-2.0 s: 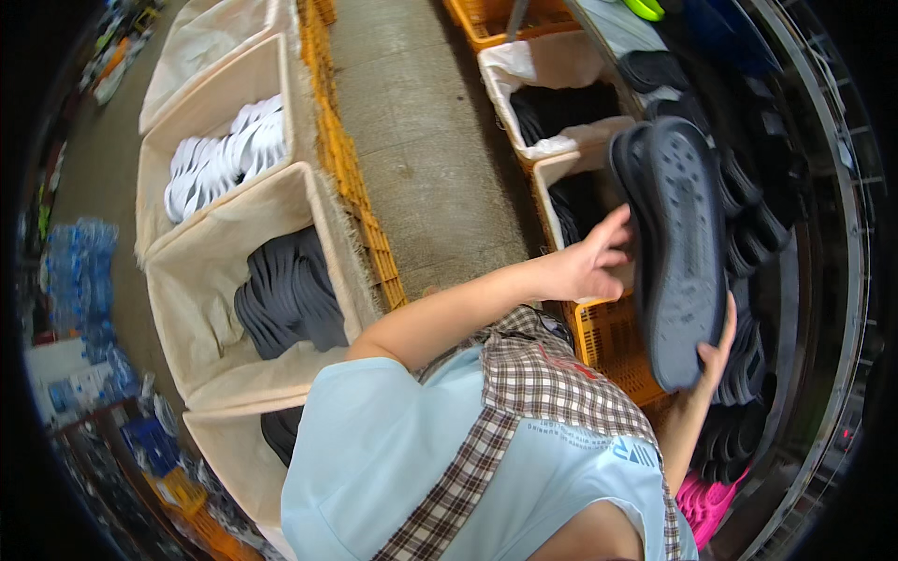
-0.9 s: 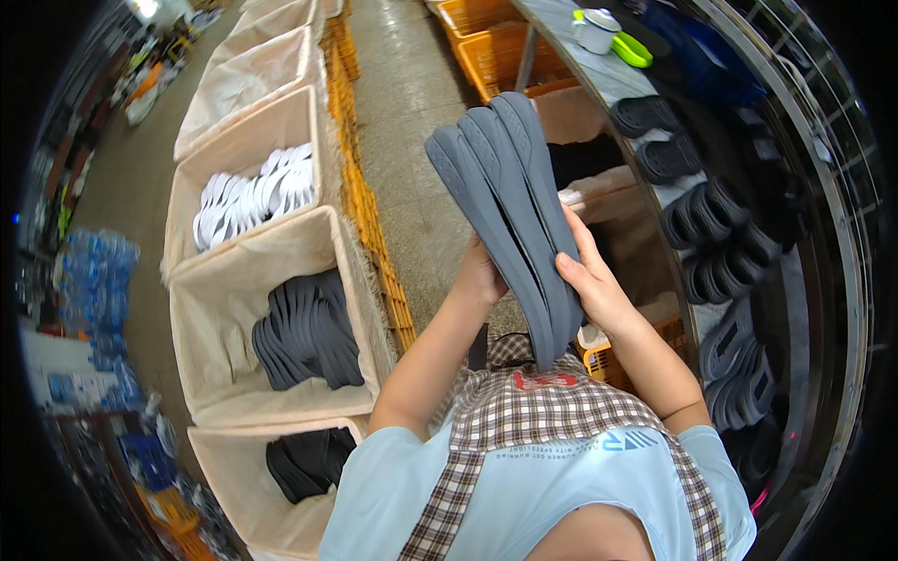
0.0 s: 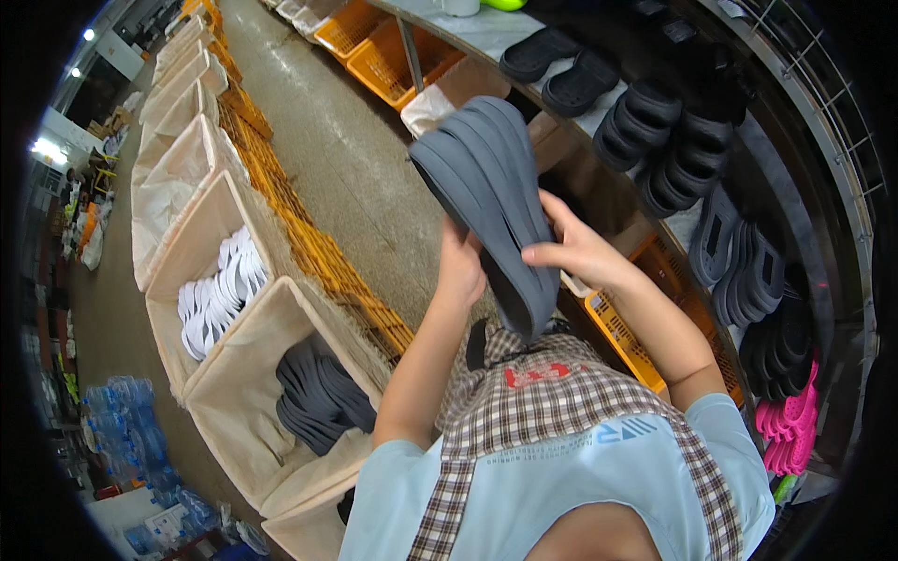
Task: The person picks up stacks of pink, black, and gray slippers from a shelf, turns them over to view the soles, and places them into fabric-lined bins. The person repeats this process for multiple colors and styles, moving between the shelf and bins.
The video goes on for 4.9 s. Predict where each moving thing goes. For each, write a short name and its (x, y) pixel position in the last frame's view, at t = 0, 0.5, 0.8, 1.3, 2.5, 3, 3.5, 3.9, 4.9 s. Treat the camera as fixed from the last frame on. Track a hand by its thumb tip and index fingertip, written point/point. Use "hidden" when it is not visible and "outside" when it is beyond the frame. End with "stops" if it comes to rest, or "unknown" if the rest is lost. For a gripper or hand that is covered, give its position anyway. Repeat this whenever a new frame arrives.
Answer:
stack of gray slipper soles: (491, 208) (526, 195) (529, 215) (536, 226) (655, 249) (734, 238) stops
left hand: (476, 211)/(471, 191) (501, 211)/(498, 183) (496, 215)/(508, 199) (509, 216)/(537, 208) (629, 252)/(627, 223) (733, 225)/(716, 208) (740, 221)/(717, 222) (683, 269)/(683, 251) (570, 272)/(568, 269)
right hand: (527, 253)/(524, 196) (541, 260)/(550, 182) (574, 233)/(564, 210) (589, 264)/(571, 219) (670, 319)/(657, 271) (747, 357)/(750, 348) (755, 338)/(754, 334) (785, 181)/(781, 171) (732, 120)/(736, 131)

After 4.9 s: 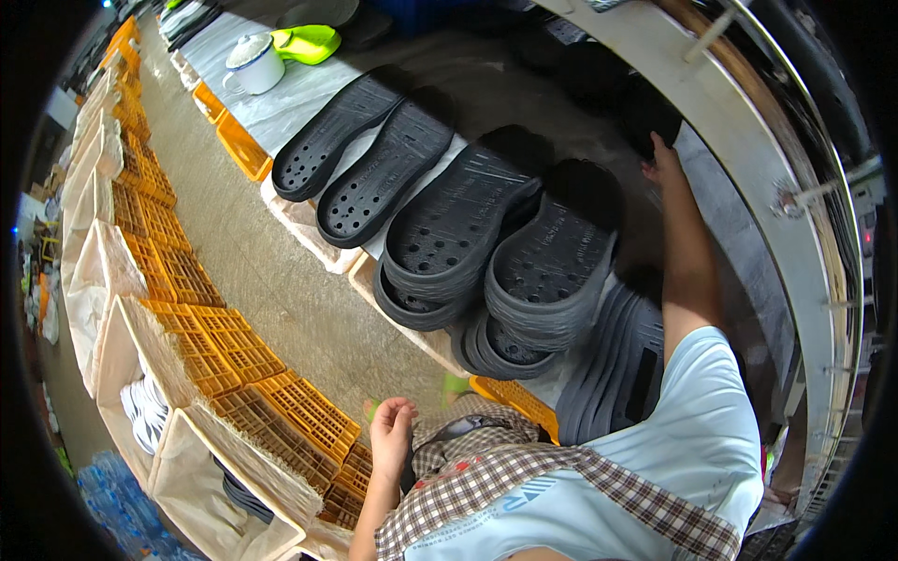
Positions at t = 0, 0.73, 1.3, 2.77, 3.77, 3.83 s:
stack of black slipper soles: (638, 112) (664, 117) (222, 358) (239, 419) (251, 392) (252, 390)
left hand: (405, 408)/(405, 401) (381, 402)/(382, 392) (196, 404)/(208, 347) (237, 402)/(252, 384) (266, 420)/(264, 384) (269, 418)/(264, 382)
right hand: (657, 133)/(664, 144) (704, 148)/(686, 149) (284, 440)/(287, 363) (268, 496)/(268, 455) (290, 470)/(276, 400) (293, 470)/(279, 401)

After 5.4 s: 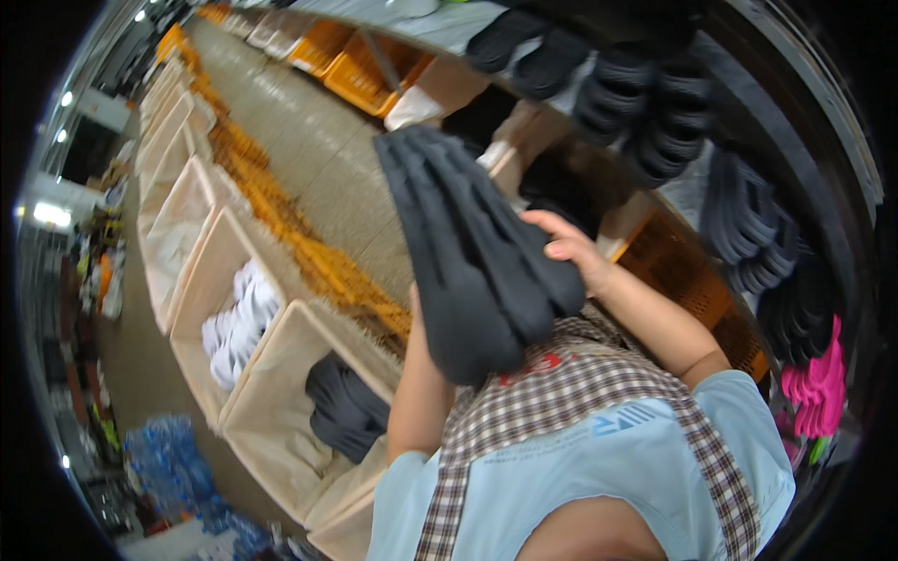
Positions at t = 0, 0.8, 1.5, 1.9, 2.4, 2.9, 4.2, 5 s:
stack of black slipper soles: (477, 255) (453, 272) (389, 304) (326, 343) (293, 334) (247, 261) stops
single black slipper sole: (683, 84) (686, 87) (456, 225) hidden hidden hidden hidden hidden
left hand: (435, 251)/(472, 239) (430, 277)/(465, 262) (380, 301)/(409, 277) (333, 338)/(353, 310) (305, 335)/(319, 308) (261, 295)/(273, 273) (245, 280)/(257, 281) (310, 143)/(300, 128)
right hand: (548, 245)/(512, 217) (704, 107)/(703, 75) (548, 319)/(548, 319) (397, 320)/(380, 270) (349, 299)/(334, 281) (302, 232)/(296, 234) (348, 192)/(349, 192) outside/(638, 0)

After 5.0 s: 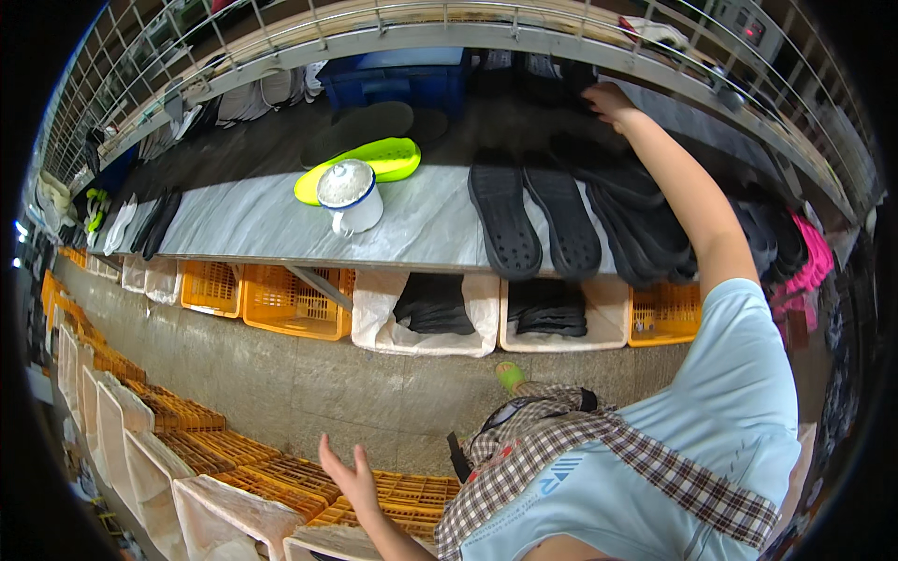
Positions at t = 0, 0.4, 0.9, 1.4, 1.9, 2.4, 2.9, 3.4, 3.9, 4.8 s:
stack of black slipper soles: (578, 79) (569, 101) (590, 84) (545, 149) (391, 366) (358, 500) (387, 492) (405, 506) (417, 488) (391, 474)
left hand: (358, 448)/(323, 437) (437, 432)/(396, 425) (447, 424)/(408, 414) (447, 415)/(411, 392) (418, 451)/(367, 399) (382, 534)/(353, 503) (389, 531)/(365, 503) (395, 528)/(385, 494) (386, 512)/(386, 476) (390, 495)/(376, 472)
right hand: (579, 94)/(580, 95) (593, 92)/(589, 100) (612, 99)/(616, 90) (672, 102)/(665, 87) (510, 344)/(498, 291) (446, 502)/(398, 462) (459, 499)/(408, 457) (472, 521)/(422, 476) (426, 499)/(408, 448) (470, 505)/(414, 435)

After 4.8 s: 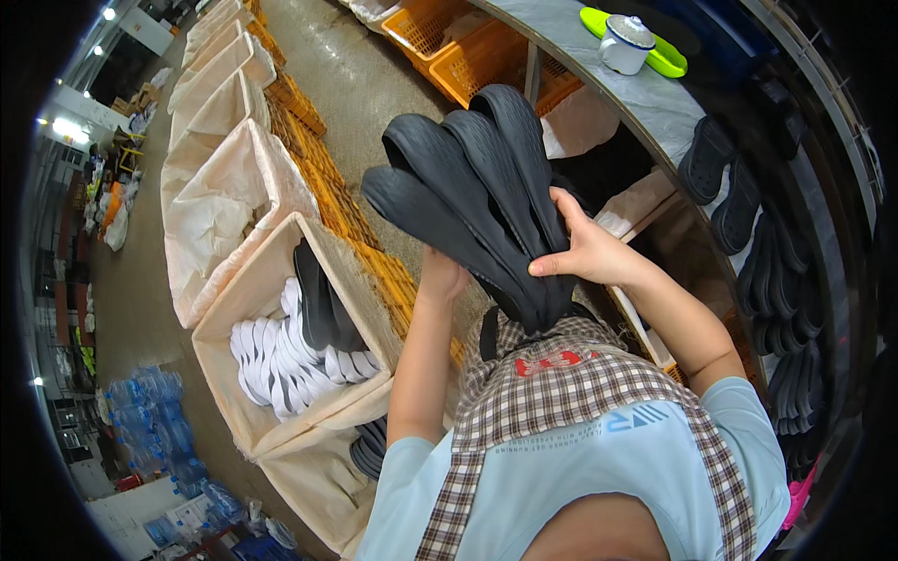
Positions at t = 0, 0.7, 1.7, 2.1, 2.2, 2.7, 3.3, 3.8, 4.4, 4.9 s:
stack of black slipper soles: (323, 302) (323, 302) (323, 302) (323, 302) (323, 302) (323, 302) (323, 302) (323, 302) (323, 302) (361, 293)
stack of black slipper soles: (484, 203) (509, 238) (547, 221) (529, 225) (522, 228) (490, 250) (496, 234) (464, 287) (379, 430) (364, 475)
single black slipper sole: hidden (808, 233) (783, 222) (814, 239) (787, 230) (538, 197) hidden hidden hidden hidden
left hand: (458, 222)/(464, 201) (457, 250)/(459, 229) (529, 214)/(549, 204) (518, 208)/(545, 195) (515, 212)/(544, 199) (445, 254)/(487, 227) (482, 254)/(441, 215) (381, 248)/(376, 245) (337, 498)/(337, 479) (399, 518)/(399, 505)
right hand: (529, 273)/(542, 189) (580, 241)/(582, 199) (791, 232)/(798, 235) (827, 263)/(826, 254) (813, 277)/(813, 260) (558, 239)/(556, 223) (523, 205)/(485, 199) (473, 253)/(431, 256) (321, 245)/(314, 244) (323, 257)/(324, 266)

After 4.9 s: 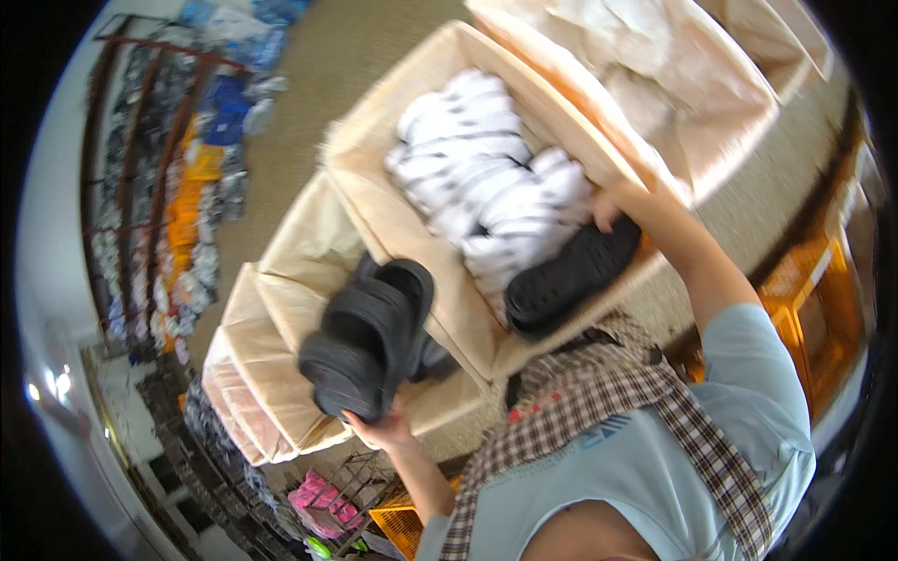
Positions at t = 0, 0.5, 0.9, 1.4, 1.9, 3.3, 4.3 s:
stack of black slipper soles: (572, 276) (521, 278) (516, 277) (607, 273) (754, 216) hidden hidden
stack of black slipper soles: (368, 341) (402, 387) (378, 372) (327, 225) hidden hidden hidden
left hand: (344, 412)/(351, 388) (407, 467)/(408, 438) (384, 455)/(386, 429) (333, 331)/(344, 296) unknown
right hand: (614, 228)/(601, 215) (568, 263)/(567, 257) (557, 258)/(553, 226) (698, 285)/(695, 221) (808, 267)/(790, 228) unknown

